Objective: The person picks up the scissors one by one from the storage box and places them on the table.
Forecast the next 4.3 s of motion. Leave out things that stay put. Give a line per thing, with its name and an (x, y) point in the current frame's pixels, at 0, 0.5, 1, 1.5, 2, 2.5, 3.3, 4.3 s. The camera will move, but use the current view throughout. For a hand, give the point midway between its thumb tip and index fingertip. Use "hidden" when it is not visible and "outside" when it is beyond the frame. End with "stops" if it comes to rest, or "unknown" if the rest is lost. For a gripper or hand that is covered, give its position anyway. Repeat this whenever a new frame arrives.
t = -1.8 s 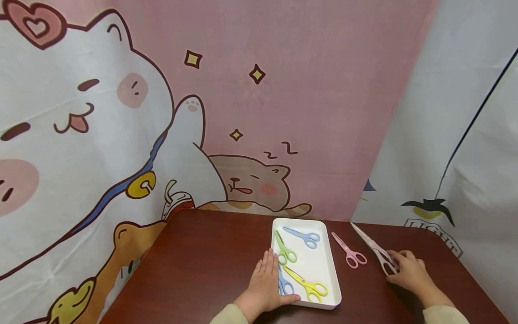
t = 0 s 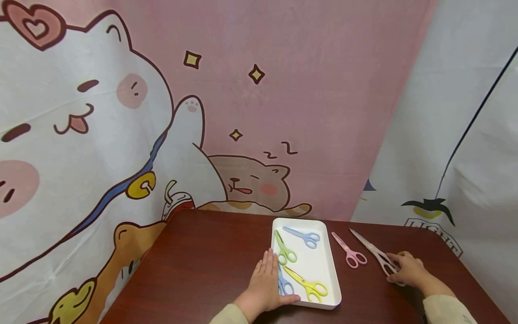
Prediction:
right hand: (393, 268) (394, 267) (392, 262) (377, 254) (358, 252) (337, 257) (311, 273) (314, 289)

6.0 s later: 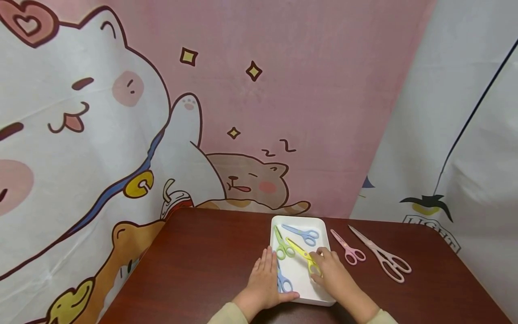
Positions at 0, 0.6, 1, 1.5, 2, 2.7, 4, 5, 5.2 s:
yellow scissors: (307, 257) (309, 252) (313, 250) (321, 246) (335, 245) (349, 242) (368, 243) (385, 246) (389, 247)
right hand: (317, 266) (319, 262) (322, 260) (330, 257) (343, 256) (358, 254) (377, 254) (396, 256) (400, 257)

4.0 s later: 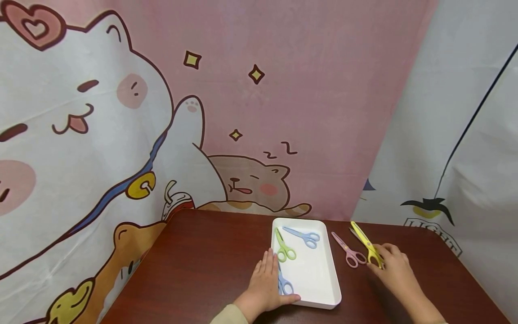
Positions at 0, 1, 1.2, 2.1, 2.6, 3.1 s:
yellow scissors: (369, 246) (386, 249) (390, 249) (405, 251) (413, 254) (417, 258)
right hand: (379, 257) (397, 259) (401, 260) (416, 261) (424, 264) (430, 269)

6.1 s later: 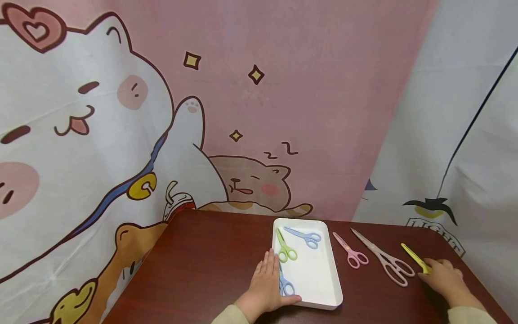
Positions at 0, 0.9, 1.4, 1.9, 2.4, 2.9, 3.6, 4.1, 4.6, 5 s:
right hand: (430, 271) (392, 248) (372, 246) (354, 244) (340, 245) (329, 247) (309, 247) (296, 249) (290, 252) (289, 253)

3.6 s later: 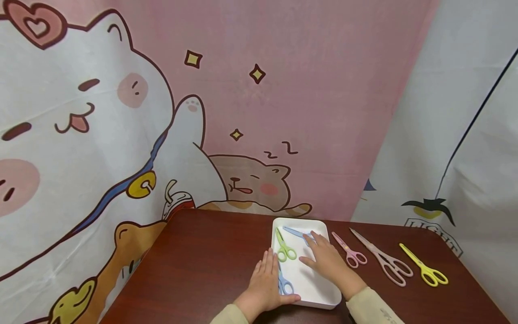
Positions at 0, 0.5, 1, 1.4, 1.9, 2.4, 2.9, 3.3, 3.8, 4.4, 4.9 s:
green scissors: (284, 247) (284, 247) (284, 247) (284, 247) (283, 246) (286, 245) (287, 246) (289, 244) (291, 239) (296, 234) (306, 235)
right hand: (308, 247) (295, 249) (289, 251) (288, 252) (289, 253) (292, 255) (294, 255) (297, 254) (298, 246) (301, 243) (312, 244)

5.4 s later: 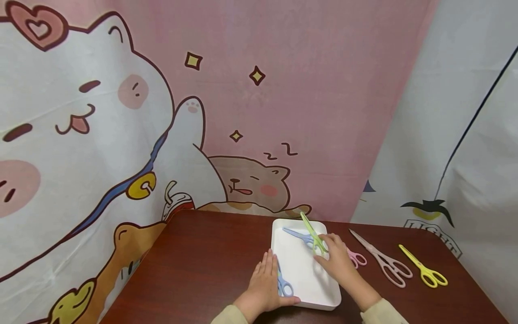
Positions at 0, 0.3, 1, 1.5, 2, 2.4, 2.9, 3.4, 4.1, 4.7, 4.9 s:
green scissors: (316, 237) (321, 240) (336, 245) (347, 248) (356, 256) (359, 263) (360, 271) (360, 279) (361, 285) stops
right hand: (322, 246) (328, 249) (344, 255) (354, 259) (364, 268) (368, 274) (369, 282) (369, 292) (370, 300) stops

